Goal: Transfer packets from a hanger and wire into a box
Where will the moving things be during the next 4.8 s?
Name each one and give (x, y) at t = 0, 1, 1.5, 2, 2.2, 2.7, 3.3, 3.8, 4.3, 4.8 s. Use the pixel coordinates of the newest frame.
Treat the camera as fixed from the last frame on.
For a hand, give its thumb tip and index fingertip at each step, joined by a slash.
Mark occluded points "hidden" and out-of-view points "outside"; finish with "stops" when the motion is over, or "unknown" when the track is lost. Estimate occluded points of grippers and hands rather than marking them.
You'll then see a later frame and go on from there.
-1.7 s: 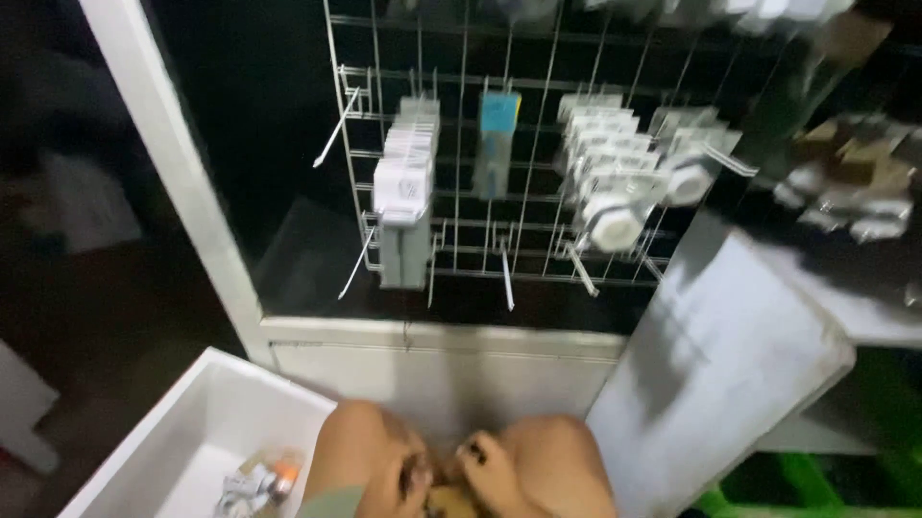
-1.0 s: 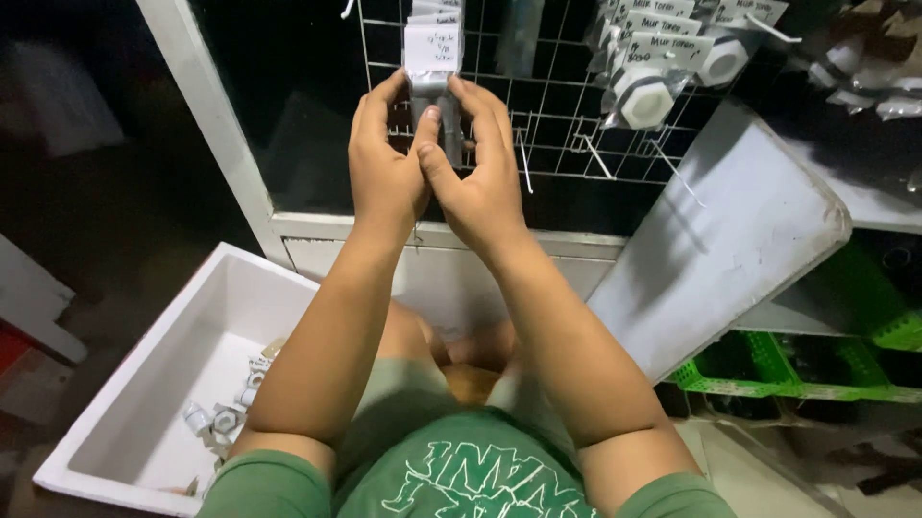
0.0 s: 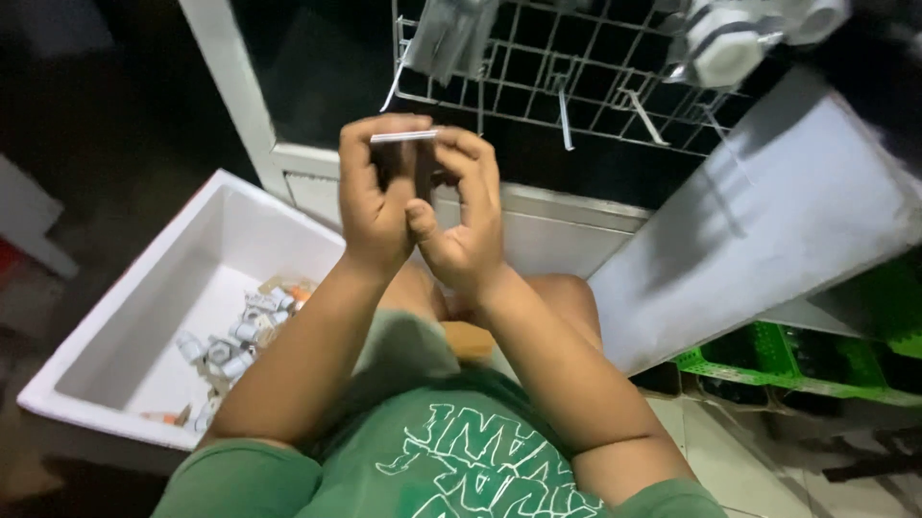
packet of gray pipe sockets with white label: (405, 161) (293, 357) hidden hidden hidden (238, 288) stops
packet of gray pipe sockets with white label: (447, 32) (447, 32) (447, 32) (512, 40) (476, 113) hidden hidden hidden hidden hidden
left hand: (406, 154)/(404, 135) (278, 365)/(279, 364) (407, 162)/(385, 104) (500, 87)/(481, 3) (484, 174)/(456, 83) (253, 348)/(262, 339) (359, 239)/(350, 192) (494, 53)/outside (501, 38)/outside (507, 64)/outside
right hand: (408, 208)/(423, 154) (355, 337)/(351, 329) (518, 132)/(564, 75) (495, 102)/(543, 33) (493, 162)/(510, 126) (386, 303)/(384, 286) (476, 192)/(509, 149) (499, 72)/(546, 5) (532, 58)/(553, 12) (524, 32)/outside

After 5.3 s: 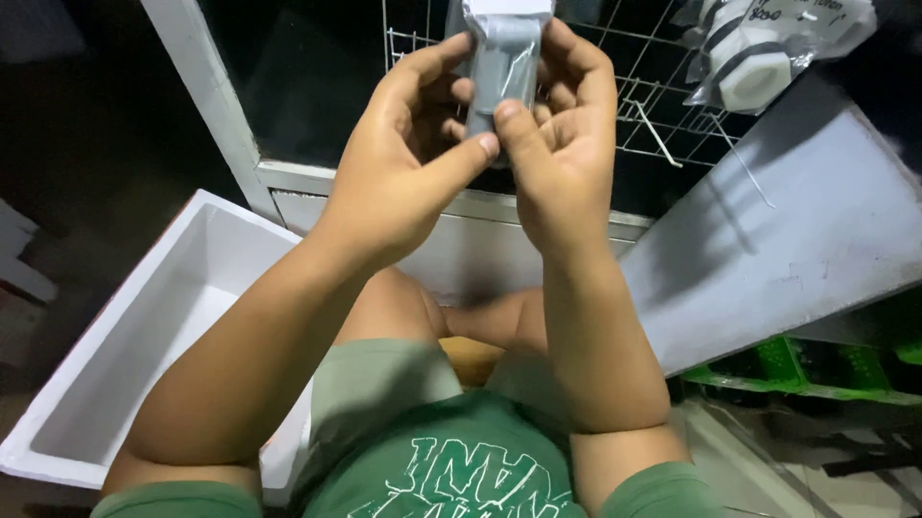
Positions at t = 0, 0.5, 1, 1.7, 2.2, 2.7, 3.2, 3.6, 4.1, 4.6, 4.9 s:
packet of gray pipe sockets with white label: (504, 69) (329, 295) (334, 358) hidden hidden hidden hidden hidden (304, 327) stops
packet of gray pipe sockets with white label: hidden hidden hidden (523, 20) outside outside outside (402, 190) (358, 307) (349, 313) (349, 313)
left hand: (490, 143)/(467, 47) (316, 325)/(326, 284) (355, 425)/(340, 408) (366, 268)/(352, 233) (504, 39)/outside (508, 39)/outside (476, 41)/(460, 10) (385, 218)/(373, 166) (315, 348)/(305, 319) (320, 353)/(309, 333) (351, 291)/(343, 266)
right hand: (504, 110)/(551, 36) (359, 292)/(360, 273) (354, 352)/(347, 353) (430, 240)/(434, 229) (475, 32)/outside (504, 32)/outside (492, 45)/(509, 46) (411, 193)/(422, 164) (362, 286)/(342, 286) (373, 276)/(365, 263) (422, 237)/(419, 222)

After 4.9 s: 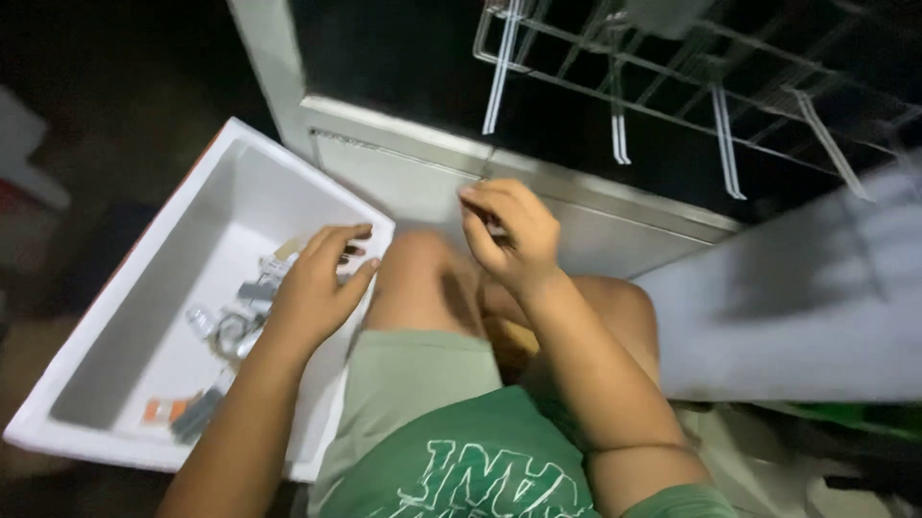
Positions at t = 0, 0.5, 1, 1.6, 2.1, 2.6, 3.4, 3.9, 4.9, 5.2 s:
packet of gray pipe sockets with white label: hidden outside outside outside outside hidden (416, 107) (308, 202) stops
packet of gray pipe sockets with white label: hidden hidden hidden hidden hidden outside hidden hidden outside (612, 27)
left hand: (373, 263)/(366, 232) outside outside outside outside (604, 40)/outside (352, 197)/(334, 167) (368, 335)/(346, 315) outside (585, 10)/outside
right hand: (467, 215)/(466, 197) outside outside (646, 7)/outside outside outside (444, 115)/(432, 102) (462, 213)/(457, 204) outside outside

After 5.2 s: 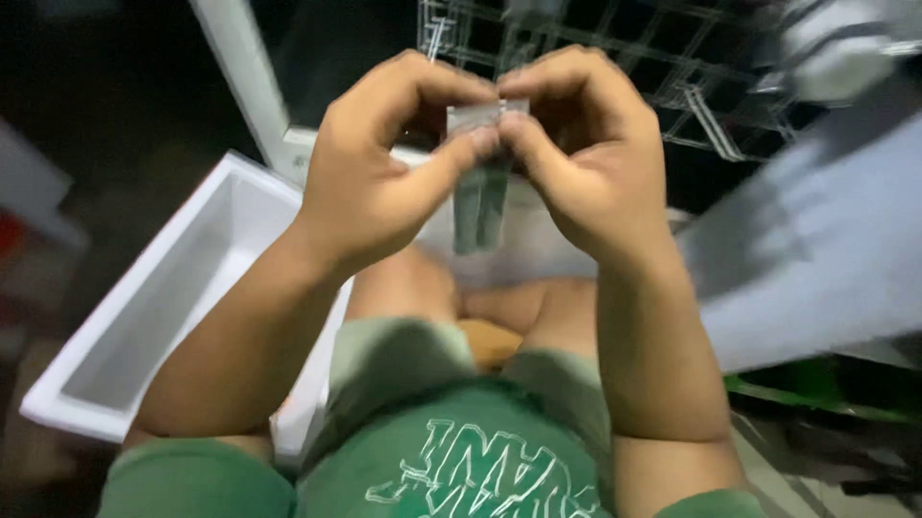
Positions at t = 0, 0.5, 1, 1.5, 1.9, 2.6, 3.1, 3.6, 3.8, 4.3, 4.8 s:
packet of gray pipe sockets with white label: (483, 176) (267, 320) (168, 386) (168, 386) (168, 386) (168, 386) (168, 386) hidden hidden hidden hidden
packet of gray pipe sockets with white label: hidden hidden hidden outside outside (342, 275) hidden hidden hidden hidden hidden
packet of gray pipe sockets with white label: hidden hidden hidden hidden hidden hidden hidden hidden outside outside (507, 92)
left hand: (487, 136)/(477, 113) (294, 381)/(300, 375) (275, 357)/(243, 325) outside outside (331, 280)/(328, 272) (303, 273)/(286, 263) outside outside outside (480, 136)/(491, 65)
right hand: (498, 123)/(505, 102) (391, 346)/(385, 332) (438, 293)/(433, 283) outside outside (369, 264)/(359, 253) (441, 241)/(436, 233) outside outside outside (524, 94)/(534, 83)

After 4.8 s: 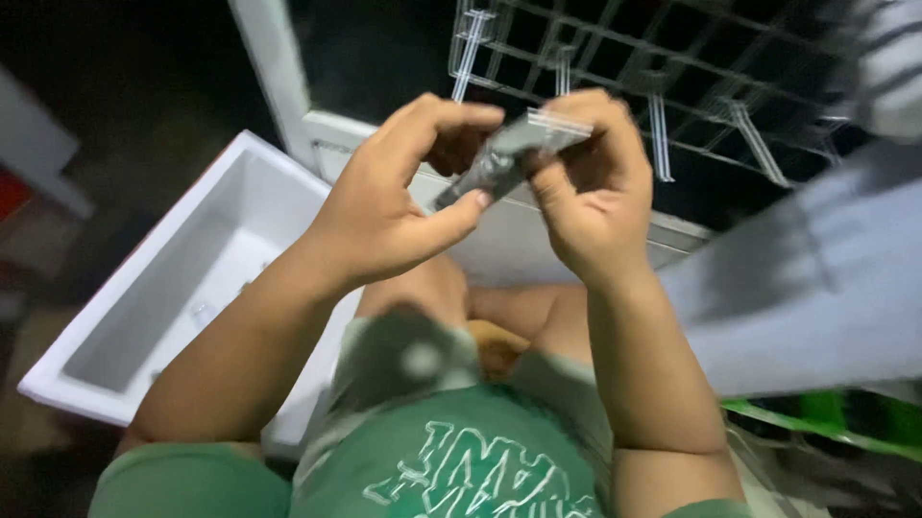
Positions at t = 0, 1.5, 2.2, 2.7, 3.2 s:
packet of gray pipe sockets with white label: hidden hidden outside outside (390, 217)
left hand: (474, 199)/(490, 130) outside outside (611, 1)/outside (404, 237)/(396, 220)
right hand: (522, 163)/(533, 150) outside outside (623, 22)/outside (438, 252)/(435, 206)

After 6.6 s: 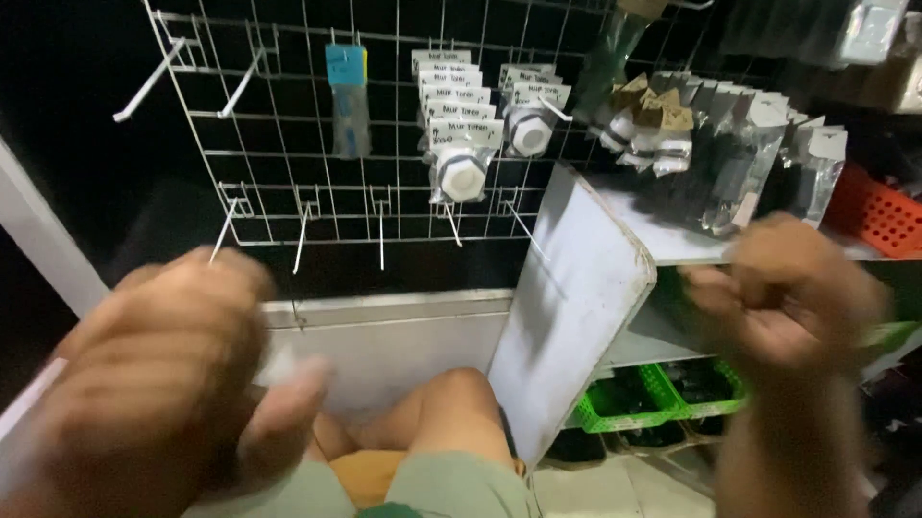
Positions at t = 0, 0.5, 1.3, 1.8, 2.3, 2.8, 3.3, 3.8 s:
white wire display hook: (225, 227) (225, 227) (225, 227) (258, 211) hidden hidden hidden hidden
white wire display hook: (301, 239) (301, 239) (301, 239) (301, 239) (301, 239) (301, 239) (368, 245) (233, 371)

